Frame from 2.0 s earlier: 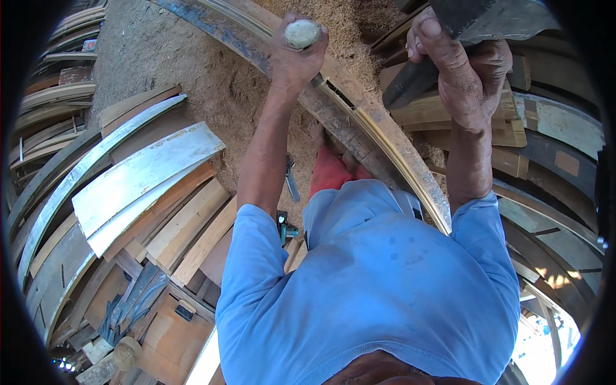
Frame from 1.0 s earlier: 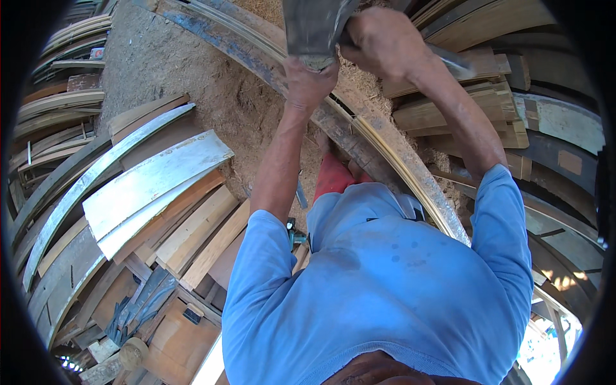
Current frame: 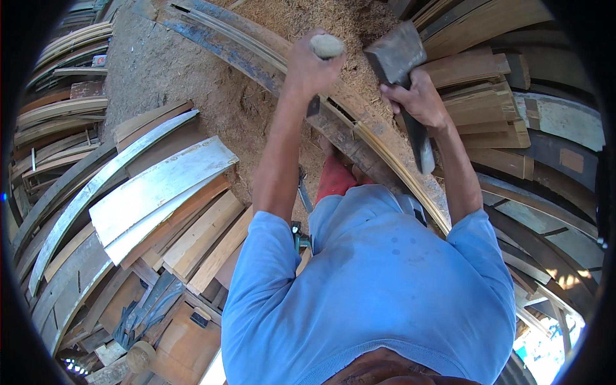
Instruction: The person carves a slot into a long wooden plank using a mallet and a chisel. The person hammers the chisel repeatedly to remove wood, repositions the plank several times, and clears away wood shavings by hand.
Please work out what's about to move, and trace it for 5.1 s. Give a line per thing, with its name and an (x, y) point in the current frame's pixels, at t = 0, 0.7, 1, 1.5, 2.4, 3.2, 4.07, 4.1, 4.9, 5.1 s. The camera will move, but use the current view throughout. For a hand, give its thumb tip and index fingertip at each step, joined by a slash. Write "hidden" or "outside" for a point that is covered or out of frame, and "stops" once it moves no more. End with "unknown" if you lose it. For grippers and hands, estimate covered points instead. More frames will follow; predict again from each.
dark block-headed mallet: (398, 65) (425, 109) (435, 127) (439, 122) (436, 121) (435, 145) (403, 133) (403, 135) (385, 236) (386, 231)
chisel with worn pale end: (325, 48) (421, 158) (424, 165) (428, 153) (427, 149) (422, 172) (389, 169) (389, 170) (394, 229) (396, 225)
long slotted wooden plank: (361, 127) (345, 108) (348, 96) (347, 92) (341, 88) (293, 67) (289, 90) (289, 92) (380, 171) (388, 171)
left hand: (350, 58)/(341, 50) (369, 145)/(379, 131) (384, 140)/(392, 123) (389, 133)/(398, 106) (352, 142)/(350, 112) (302, 95)/(329, 75) (308, 107)/(332, 111) (307, 107)/(331, 110) (303, 132)/(347, 117) (304, 127)/(350, 112)
right hand: (383, 86)/(388, 92) (412, 126)/(412, 126) (419, 136)/(421, 138) (423, 128)/(424, 130) (421, 126)/(422, 128) (420, 147)/(421, 151) (387, 142)/(391, 144) (389, 143)/(392, 145) (411, 243)/(409, 245) (409, 238)/(407, 239)

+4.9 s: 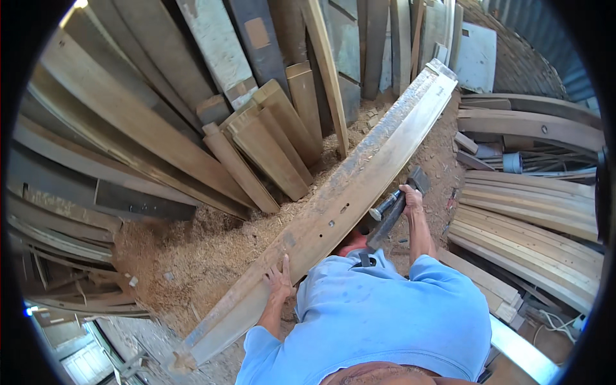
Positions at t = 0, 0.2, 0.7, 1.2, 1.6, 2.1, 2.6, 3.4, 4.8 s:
dark block-headed mallet: (395, 214) (392, 210) (383, 203) (372, 223) (333, 258) (328, 290) (323, 340) (274, 370) (251, 380)
chisel with worn pale end: (387, 204) (385, 200) (375, 193) (360, 217) (323, 251) (318, 283) (312, 335) (270, 364) (250, 378)
long slotted wooden plank: (337, 219) (339, 210) (345, 205) (266, 292) stops
left hand: (296, 290)/(285, 256) (291, 291)/(280, 255) (297, 287)/(285, 254) (320, 254)/(308, 223) (252, 325)/(242, 300) (255, 316)/(254, 292) (266, 286)/(261, 263) (237, 289)/(231, 275) (222, 371)/(229, 377)
right hand: (400, 184)/(403, 184) (397, 184)/(400, 186) (390, 176)/(390, 175) (375, 198)/(375, 195) (340, 237)/(339, 236) (333, 269)/(335, 266) (331, 330)/(337, 326) (290, 366)/(295, 364) (265, 383)/(266, 380)

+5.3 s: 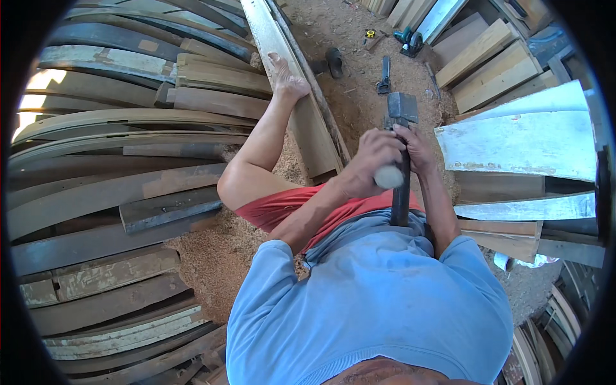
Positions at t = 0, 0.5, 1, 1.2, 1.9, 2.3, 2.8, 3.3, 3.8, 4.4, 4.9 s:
dark block-headed mallet: (401, 117) (445, 62) (436, 56) (433, 51) (356, 84) (416, 59) (438, 56) (360, 74) (426, 69) (418, 79) (405, 77)
chisel with worn pale end: (389, 173) (309, 81) (320, 85) (318, 88) (317, 95) (320, 85) (322, 88) (319, 91) (320, 92) (334, 114) (316, 102)
left hand: (391, 175)/(400, 159) (329, 81)/(317, 74) (339, 81)/(330, 80) (338, 85)/(331, 84) (341, 98)/(334, 83) (337, 83)/(336, 80) (337, 87)/(336, 84) (336, 88)/(332, 78) (338, 91)/(337, 87) (349, 111)/(350, 106) (332, 95)/(330, 91)
right hand: (396, 126)/(391, 129) (415, 72)/(409, 58) (407, 68)/(406, 53) (406, 63)/(404, 48) (348, 105)/(349, 98) (378, 76)/(378, 71) (396, 66)/(397, 54) (349, 97)/(349, 88) (390, 88)/(391, 81) (375, 94)/(374, 84) (377, 93)/(378, 86)

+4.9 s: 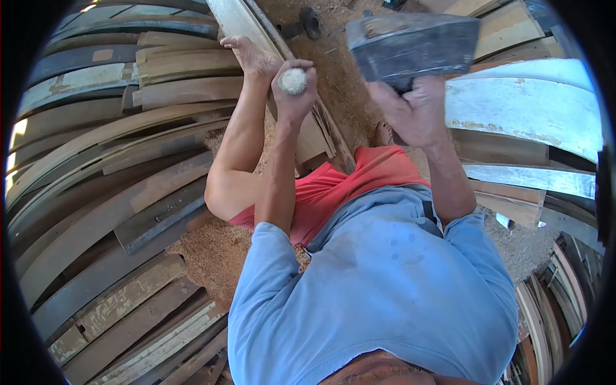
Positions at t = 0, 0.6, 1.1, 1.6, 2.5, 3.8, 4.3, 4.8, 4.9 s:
dark block-headed mallet: (409, 56) (472, 53) (480, 52) (478, 53) (401, 33) (387, 58) (456, 63) (475, 68) (470, 66)
chisel with worn pale end: (294, 82) (306, 60) (307, 58) (309, 58) (290, 58) (309, 68) (311, 73) (324, 78) (326, 81)
left hand: (312, 71)/(310, 67) (326, 56)/(324, 53) (327, 55)/(325, 51) (327, 55)/(326, 52) (312, 54)/(309, 50) (324, 64)/(321, 59) (333, 71)/(332, 66) (342, 76)/(342, 71) (343, 79)/(343, 74)
right hand: (372, 78)/(373, 69) (423, 58)/(425, 50) (430, 55)/(432, 46) (430, 54)/(432, 44) (371, 53)/(372, 47) (370, 82)/(372, 74) (416, 72)/(418, 74) (433, 71)/(434, 72) (420, 72)/(421, 72)

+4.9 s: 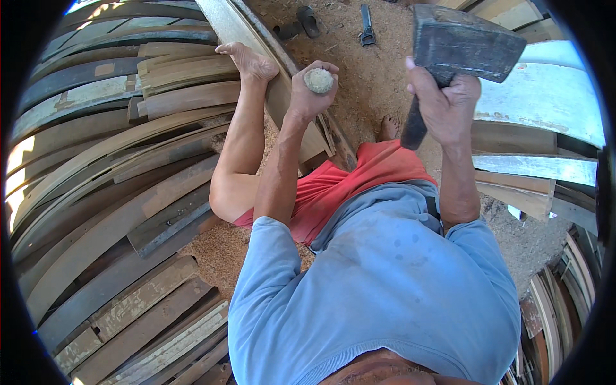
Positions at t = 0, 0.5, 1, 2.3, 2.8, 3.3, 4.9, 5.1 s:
dark block-headed mallet: (457, 53) (382, 63) (466, 58) (456, 66) (376, 84) (459, 73) (354, 110) (336, 130)
chisel with worn pale end: (320, 81) (298, 74) (308, 80) (312, 91) (334, 106) (320, 98) (318, 135) (308, 152)
left hand: (336, 77)/(336, 72) (318, 72)/(314, 66) (329, 75)/(329, 70) (334, 88)/(334, 83) (349, 103)/(347, 96) (340, 95)/(341, 91) (340, 132)/(341, 124) (330, 143)/(331, 131)
right hand: (404, 65)/(405, 64) (364, 92)/(363, 84) (419, 68)/(422, 69) (409, 84)/(412, 87) (369, 113)/(370, 104) (407, 93)/(406, 87) (353, 135)/(362, 128) (342, 149)/(355, 142)

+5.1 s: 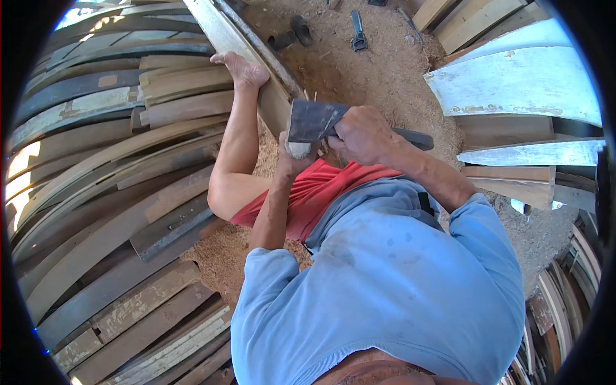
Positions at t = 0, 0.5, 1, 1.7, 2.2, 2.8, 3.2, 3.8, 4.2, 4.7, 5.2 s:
dark block-headed mallet: (322, 122) (343, 101) (396, 66) (353, 86) (382, 77) (419, 86) (442, 105) (457, 115) (430, 101) (416, 96) (405, 93)
chisel with worn pale end: (298, 147) (293, 120) (310, 93) (313, 113) (353, 111) (405, 129) (422, 150) (436, 151) (420, 146) (410, 141) (401, 136)
long slotted wooden plank: (233, 42) (233, 42) (233, 42) (233, 42) (233, 42) (233, 42) (233, 42) (223, 60) (234, 69) stops
left hand: (320, 138)/(320, 126) (318, 110)/(311, 97) (332, 89)/(330, 84) (331, 112)/(331, 97) (370, 95)/(362, 77) (222, 136)/(193, 132) (263, 135)/(239, 133) (295, 148)/(267, 130) (297, 146)/(284, 130) (301, 138)/(291, 125) (275, 113)/(273, 111)
right hand: (329, 140)/(341, 133) (342, 131)/(341, 121) (376, 95)/(369, 81) (345, 117)/(350, 111) (364, 94)/(360, 94) (399, 104)/(399, 101) (416, 121)/(417, 121) (433, 127)/(435, 125) (411, 116)/(411, 119) (397, 115)/(396, 120) (388, 111)/(388, 115)

